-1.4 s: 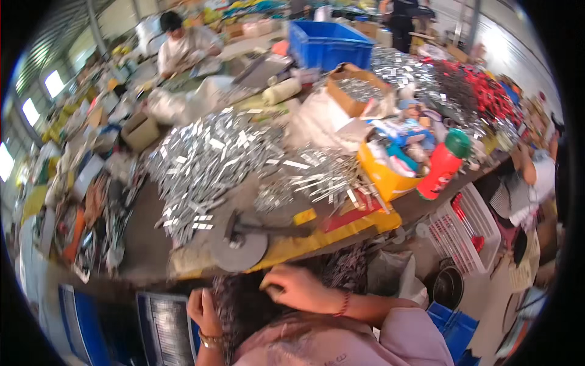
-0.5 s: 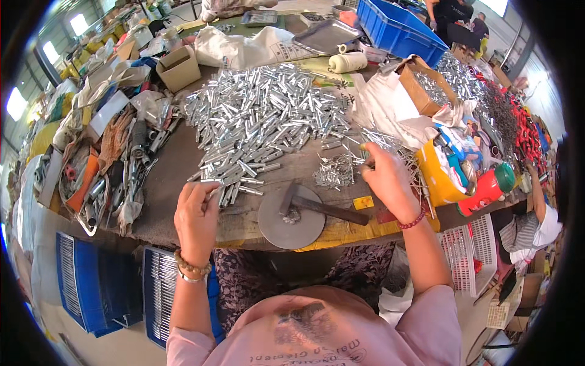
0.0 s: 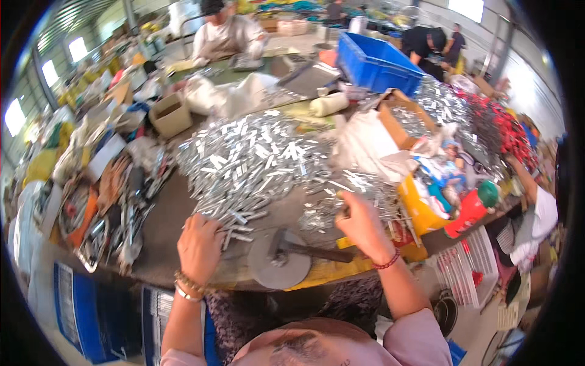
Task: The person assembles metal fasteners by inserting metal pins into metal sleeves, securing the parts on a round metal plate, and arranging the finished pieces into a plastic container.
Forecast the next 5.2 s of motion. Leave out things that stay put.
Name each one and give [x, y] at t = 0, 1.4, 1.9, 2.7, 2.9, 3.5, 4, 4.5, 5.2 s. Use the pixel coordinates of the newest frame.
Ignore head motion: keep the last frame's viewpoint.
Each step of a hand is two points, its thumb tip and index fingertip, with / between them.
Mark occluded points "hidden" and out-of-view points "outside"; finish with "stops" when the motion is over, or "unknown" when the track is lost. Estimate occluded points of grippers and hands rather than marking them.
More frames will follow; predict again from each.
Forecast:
silver metal sleeve: hidden [270, 264] [269, 267] [271, 269] [270, 269] [257, 266] hidden hidden hidden
left hand: [222, 233]/[219, 228] [265, 270]/[262, 262] [265, 274]/[262, 265] [266, 276]/[264, 268] [264, 275]/[263, 267] [249, 272]/[250, 266] [249, 264]/[252, 255] [239, 265]/[239, 262] [249, 274]/[248, 269]
right hand: [341, 212]/[341, 194] [310, 267]/[306, 266] [304, 269]/[301, 269] [300, 268]/[295, 269] [331, 236]/[330, 231] [320, 231]/[319, 224] [254, 270]/[257, 259] [256, 268]/[253, 253] [262, 271]/[254, 258]

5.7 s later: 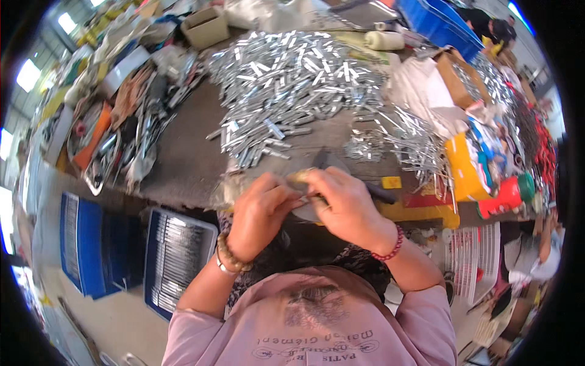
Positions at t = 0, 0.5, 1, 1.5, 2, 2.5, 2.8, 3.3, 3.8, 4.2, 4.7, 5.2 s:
dark-handled hammer: [367, 188] [337, 179] [340, 196] [333, 196] [341, 180] stops
silver metal sleeve: [302, 199] [301, 201] [301, 200] [301, 198] [297, 203] [298, 201] [296, 209] [187, 226] hidden hidden hidden hidden
thin metal rod: hidden [323, 201] [319, 199] [316, 198] [320, 203] [315, 229] [309, 239] hidden hidden hidden hidden hidden
silver metal sleeve: hidden hidden hidden hidden hidden hidden hidden hidden hidden hidden [275, 134] [277, 171]
left hand: [296, 205]/[294, 197] [294, 207]/[294, 197] [295, 206]/[294, 196] [295, 205]/[295, 194] [291, 209]/[291, 200] [287, 214]/[288, 192] [291, 224]/[277, 191] [195, 234]/[183, 223] [170, 241]/[164, 242] [148, 215]/[146, 216] [275, 161]/[282, 151] [271, 164]/[272, 153]
right hand: [315, 194]/[300, 178] [345, 189]/[336, 168] [361, 218]/[339, 196] [357, 218]/[334, 196] [344, 193]/[338, 178] [321, 248]/[322, 233] [310, 261]/[310, 247] [335, 214]/[333, 197] [342, 206]/[342, 193] [329, 219]/[323, 209] [340, 236]/[337, 222] [414, 177]/[413, 173]

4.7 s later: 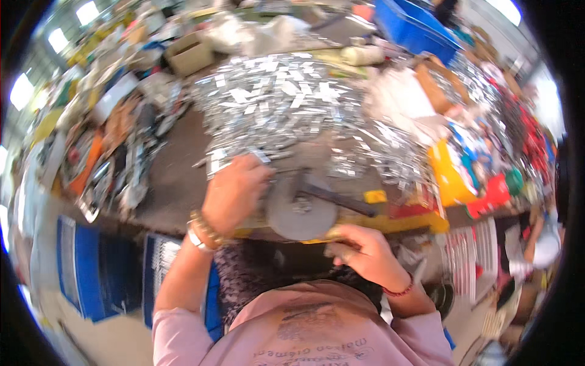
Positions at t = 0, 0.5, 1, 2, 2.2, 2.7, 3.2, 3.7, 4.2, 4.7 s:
silver metal sleeve: [261, 157] [264, 194] [276, 223] [277, 222] [272, 228] [284, 224] [288, 226] [287, 226] [285, 228] hidden
thin metal rod: hidden hidden hidden [297, 223] [290, 227] [302, 223] [301, 226] [310, 223] [307, 224] hidden
left hand: [262, 184]/[268, 174] [258, 188]/[258, 177] [271, 225]/[273, 214] [271, 231]/[271, 222] [268, 233]/[267, 225] [279, 231]/[279, 220] [279, 231]/[281, 221] [278, 231]/[278, 222] stops
right hand: [330, 252]/[326, 238] [400, 188]/[399, 184] [395, 185]/[395, 187] [314, 226]/[311, 221] [307, 232]/[310, 231] [320, 226]/[319, 224] [319, 223]/[316, 225] [360, 184]/[356, 179] [338, 186]/[343, 179] [286, 227]/[274, 210]

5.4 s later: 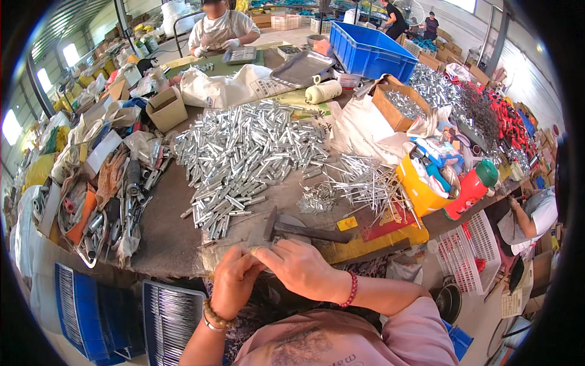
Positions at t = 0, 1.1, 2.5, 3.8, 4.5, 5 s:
dark-handled hammer: [306, 231] [301, 249] [298, 236] stops
thin metal rod: hidden [288, 252] [280, 287] hidden hidden hidden
left hand: [261, 267]/[260, 262] [264, 263]/[262, 255] [267, 278]/[248, 254] [150, 273]/[147, 271] [227, 227]/[228, 212] [232, 243]/[227, 218]
right hand: [271, 267]/[255, 249] [329, 260]/[311, 244] [291, 304]/[283, 290] [285, 299]/[272, 289] [286, 307]/[276, 296] [374, 233]/[373, 226]

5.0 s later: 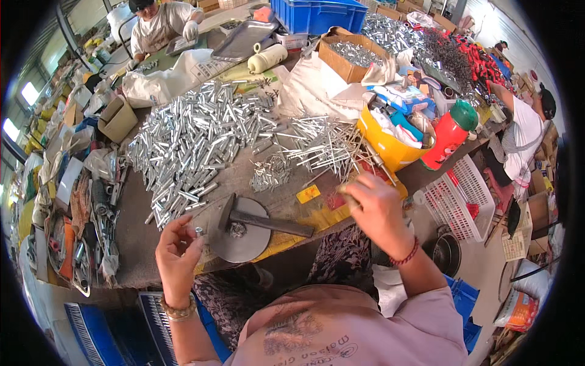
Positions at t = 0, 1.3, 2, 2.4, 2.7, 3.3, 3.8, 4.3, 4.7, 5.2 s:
dark-handled hammer: [265, 222] [265, 222] [265, 222] [265, 222] [265, 222] [265, 222] [265, 222] [265, 222] [265, 222] [249, 221]
silver metal sleeve: [198, 231] [236, 243] [235, 248] [236, 247] [237, 249] [236, 249] [238, 247] [235, 249] [232, 251] [229, 253]
thin metal rod: hidden [253, 241] [247, 245] [246, 244] [242, 246] [258, 240] hidden hidden hidden [250, 248]
left hand: [198, 240]/[188, 216] [232, 250]/[228, 243] [232, 255]/[228, 246] [232, 255]/[228, 245] [232, 256]/[228, 247] [231, 257]/[226, 249] [234, 254]/[229, 248] [233, 255]/[228, 251] [228, 254]/[223, 250] [226, 259]/[221, 253]
right hand: [345, 201]/[342, 194] [273, 246]/[275, 244] [267, 246]/[263, 243] [266, 244]/[262, 241] [262, 246]/[258, 245] [284, 189]/[288, 186] [252, 243]/[248, 239] [245, 252]/[246, 248] [239, 255]/[238, 250] [269, 228]/[260, 218]

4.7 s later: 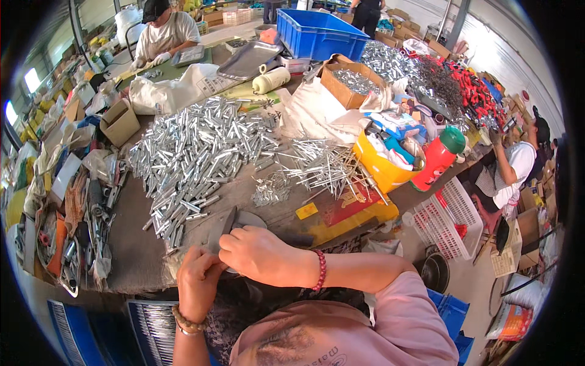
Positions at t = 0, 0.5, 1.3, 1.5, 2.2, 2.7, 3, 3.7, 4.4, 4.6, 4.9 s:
dark-handled hammer: [239, 225] [247, 233] [257, 247] [256, 251] [273, 224] stops
silver metal sleeve: [229, 263] [226, 265] [234, 258] [234, 257] [227, 263] [226, 266] [231, 271] [174, 295] [155, 330] hidden hidden
thin metal rod: hidden [246, 260] [249, 250] [249, 250] [248, 263] [249, 282] [252, 292] [200, 314] hidden hidden hidden
left hand: [224, 265]/[220, 261] [223, 270]/[218, 264] [229, 265]/[224, 256] [228, 265]/[225, 256] [224, 271]/[220, 263] [221, 278]/[208, 256] [229, 281]/[214, 260] [183, 305]/[168, 295] [158, 331]/[150, 334] [141, 331]/[140, 333] [162, 260]/[156, 258]
right hand: [236, 266]/[236, 261] [266, 242]/[258, 232] [291, 256]/[261, 246] [287, 261]/[256, 250] [271, 266]/[269, 259] [261, 298]/[257, 284] [264, 305]/[258, 293] [259, 306]/[241, 286] [262, 300]/[248, 289] [262, 305]/[246, 297] [257, 309]/[242, 298]

